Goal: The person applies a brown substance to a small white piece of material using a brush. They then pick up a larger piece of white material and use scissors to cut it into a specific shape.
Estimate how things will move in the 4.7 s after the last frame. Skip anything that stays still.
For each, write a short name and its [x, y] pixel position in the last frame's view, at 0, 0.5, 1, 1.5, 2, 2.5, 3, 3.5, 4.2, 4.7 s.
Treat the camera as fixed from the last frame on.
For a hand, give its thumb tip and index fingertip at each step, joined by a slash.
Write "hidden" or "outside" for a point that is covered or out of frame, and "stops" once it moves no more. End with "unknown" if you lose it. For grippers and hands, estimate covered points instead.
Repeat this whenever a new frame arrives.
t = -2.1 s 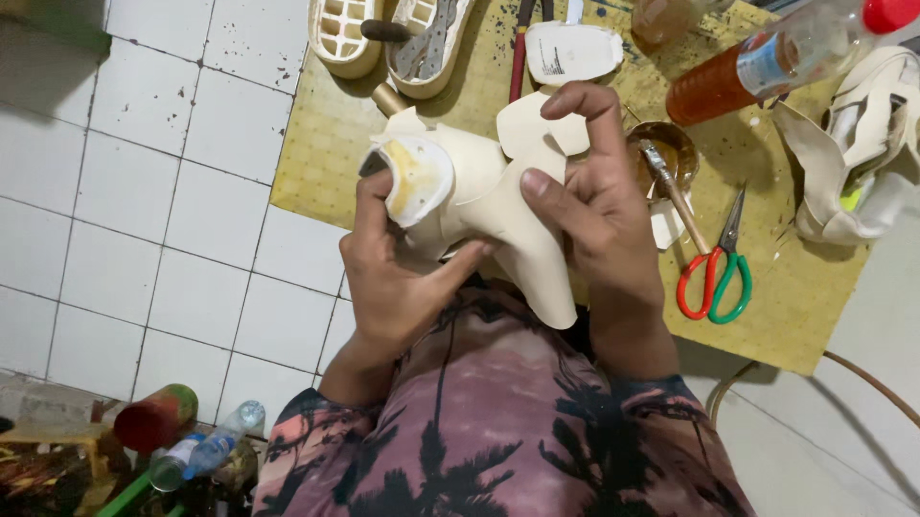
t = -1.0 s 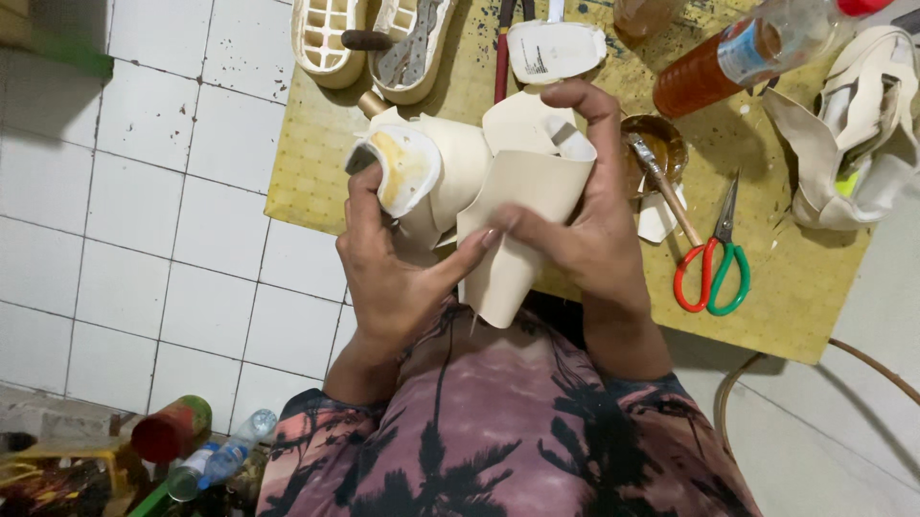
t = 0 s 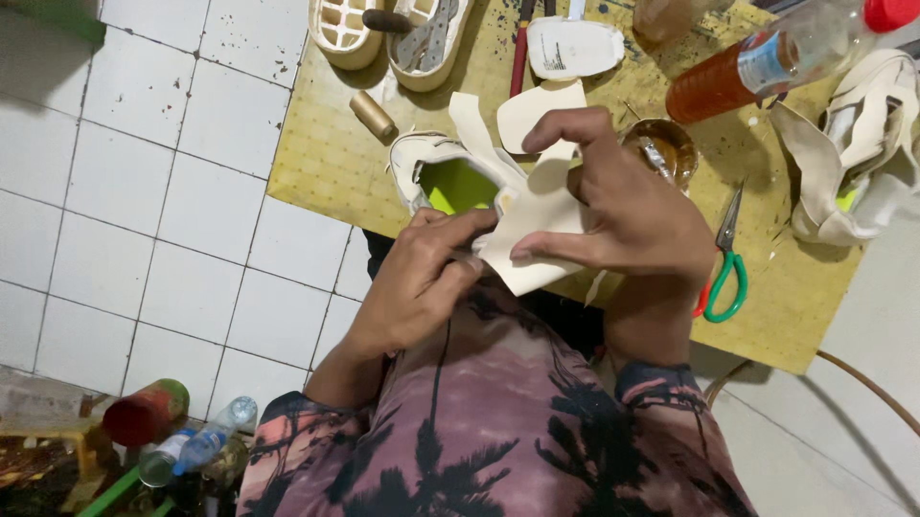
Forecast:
cream shoe upper on a last: [457, 184] [457, 186] [457, 181] [449, 170] [446, 247] [475, 236] [509, 237] [401, 179] [419, 185] [432, 191]
red and green handled scissors: [726, 253] [726, 253] [726, 253] [726, 253] [726, 253] [731, 254] [726, 363] [636, 347] [623, 329] [612, 327]
large cream sheet of material: [539, 227] [536, 224] [535, 219] [521, 207] [418, 143] [463, 120] [444, 138] [488, 190] [495, 197] [508, 200]
left hand: [473, 268]/[504, 228] [507, 266]/[510, 231] [528, 253]/[526, 231] [521, 231]/[525, 196] [317, 209]/[344, 167] [367, 183]/[397, 156] [407, 220]/[402, 157] [453, 262]/[456, 227] [469, 268]/[460, 263] [477, 276]/[453, 281]
right hand: [522, 263]/[542, 168] [540, 223]/[566, 161] [532, 226]/[558, 162] [509, 214]/[556, 121] [737, 265]/[756, 248] [706, 303]/[745, 264] [688, 363]/[649, 349] [678, 427]/[564, 349] [638, 402]/[559, 332] [625, 398]/[563, 339]

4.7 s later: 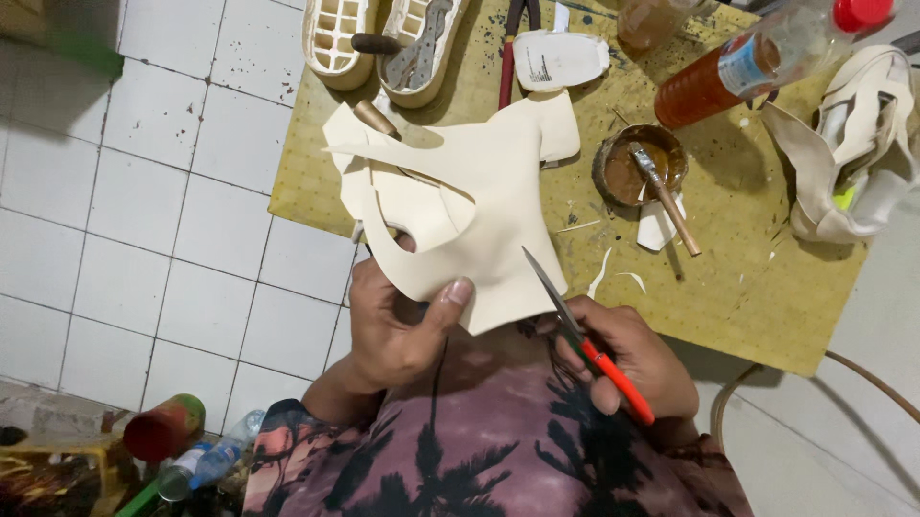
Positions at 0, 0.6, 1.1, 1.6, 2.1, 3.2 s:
cream shoe upper on a last: [414, 208] [432, 211] [429, 166] [448, 159] [477, 184] [504, 182]
red and green handled scissors: [582, 337] [583, 341] [582, 339] [590, 332] [596, 321] [672, 260]
large cream sheet of material: [486, 215] [499, 214] [500, 215] [523, 219] [577, 223] [577, 223]
left hand: [460, 289]/[438, 294] [473, 296]/[464, 304] [481, 304]/[465, 303] [454, 295]/[472, 286] [457, 303]/[440, 296] [492, 276]/[512, 248]
right hand: [605, 407]/[551, 349] [605, 411]/[558, 358] [610, 413]/[544, 346] [618, 413]/[554, 337] [617, 398]/[554, 322] [566, 315]/[625, 252]

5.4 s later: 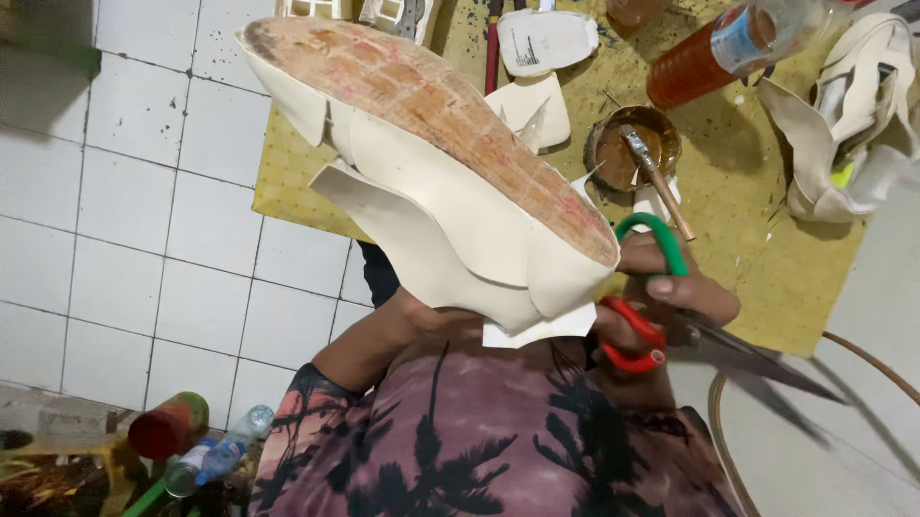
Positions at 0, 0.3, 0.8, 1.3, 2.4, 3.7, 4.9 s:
cream shoe upper on a last: [438, 187] [421, 187] [470, 179] [480, 184] [495, 184] [505, 185] [447, 340]
red and green handled scissors: [683, 323] [643, 285] [652, 287] [656, 286] [660, 286] [646, 291] [638, 207]
left hand: [483, 309]/[507, 258] [457, 326]/[468, 250] [462, 340]/[467, 320] [469, 325]/[471, 311] [472, 319]/[482, 314] [485, 300]/[498, 301] [466, 257]/[478, 268]
right hand: [629, 317]/[605, 289] [633, 315]/[638, 264] [636, 297]/[638, 275] [641, 274]/[638, 281] [641, 275]/[631, 283] [642, 270]/[622, 283] [604, 258]/[600, 219]

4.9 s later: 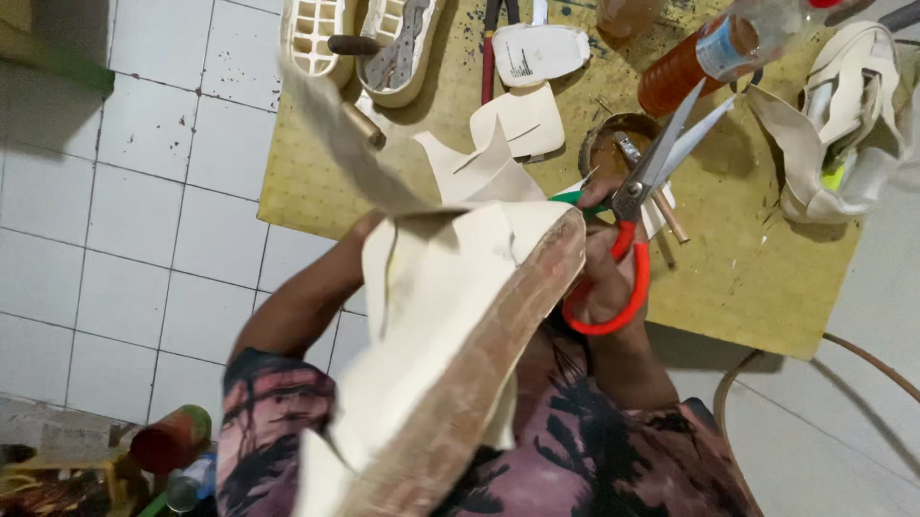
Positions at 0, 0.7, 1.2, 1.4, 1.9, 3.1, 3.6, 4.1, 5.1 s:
cream shoe upper on a last: [446, 337] [485, 304] [448, 314] [441, 342] [443, 331] [444, 329] [430, 328] [439, 335] [431, 356]
red and green handled scissors: [628, 204] [615, 160] [630, 197] [640, 228] [660, 270] [598, 290] [601, 289] [608, 292] [608, 300]
left hand: [463, 256]/[475, 268] [449, 233]/[464, 225] [447, 258]/[458, 260] [441, 283]/[445, 288] [470, 265]/[446, 119] [408, 229]/[466, 140] [417, 247]/[459, 133] [494, 290]/[489, 138] [516, 290]/[532, 152]
right hand: [596, 254]/[593, 218] [575, 226]/[582, 167] [567, 266]/[605, 196] [574, 293]/[614, 225] [559, 335]/[628, 265] [595, 303]/[595, 263] [587, 300]/[601, 262] [609, 308]/[610, 262] [605, 314]/[604, 267]

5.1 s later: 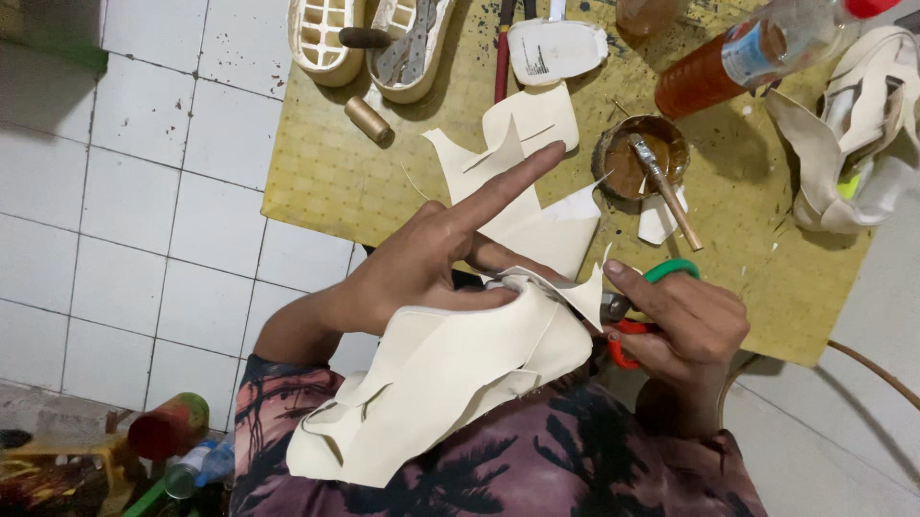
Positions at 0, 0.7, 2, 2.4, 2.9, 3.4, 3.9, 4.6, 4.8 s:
cream shoe upper on a last: [446, 366] [447, 366] [467, 312] [438, 301] [435, 297] [427, 297] [407, 304] [402, 287] [440, 306]
red and green handled scissors: [621, 306] [623, 297] [659, 310] [610, 253] [597, 263] [592, 264] [599, 259] [584, 246] [618, 227]
small triangular white offcut: [586, 294] [598, 275] [585, 171] stops
left hand: [534, 300]/[557, 157] [523, 297]/[553, 191] [459, 273]/[432, 239] [398, 250]/[413, 208] [437, 246]/[447, 212] [436, 249]/[448, 213] [419, 248]/[431, 214] [377, 261]/[410, 216] [374, 285]/[406, 248]
right hand: [618, 320]/[618, 272] [587, 330]/[610, 267] [575, 347]/[644, 283] [565, 296]/[613, 227] [558, 298]/[591, 237] [575, 299]/[588, 242] [584, 297]/[593, 237] [539, 271]/[561, 229] [576, 262]/[586, 218]

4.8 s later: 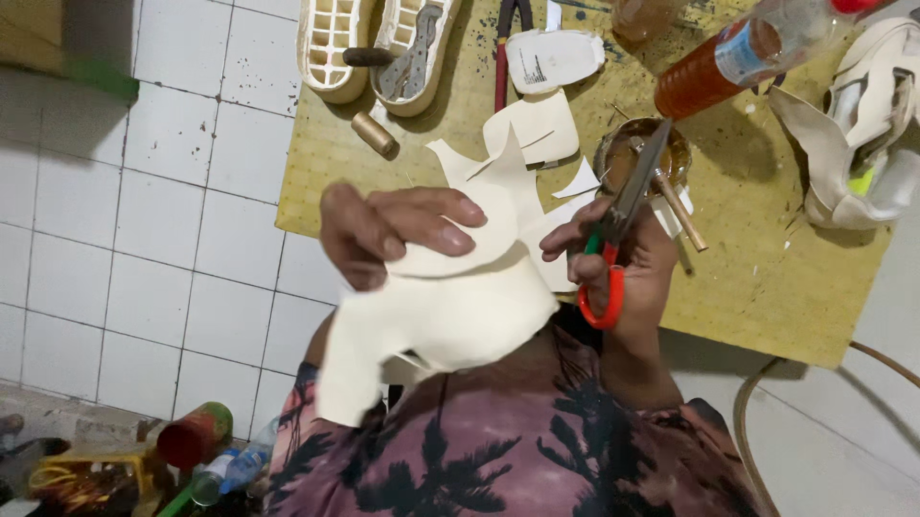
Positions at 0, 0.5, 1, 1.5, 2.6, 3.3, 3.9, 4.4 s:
cream shoe upper on a last: [438, 313] [476, 211] [467, 210] [463, 202] [443, 204] [453, 182] [462, 197] [445, 216]
red and green handled scissors: [615, 233] [620, 224] [604, 204] [598, 196] [583, 197] [596, 203] [624, 273] [623, 268]
left hand: [375, 294]/[404, 259] [518, 303]/[508, 316] [509, 276]/[501, 284] [508, 257]/[506, 265] [520, 255]/[509, 186] [517, 260]/[508, 210] [544, 328]/[525, 291] [528, 345]/[529, 328]
right hand: [574, 268]/[584, 225] [588, 300]/[593, 233] [572, 235]/[585, 210] [561, 223]/[578, 207] [558, 212]/[563, 202] [569, 217]/[578, 202] [568, 278]/[602, 232] [611, 246]/[578, 228]

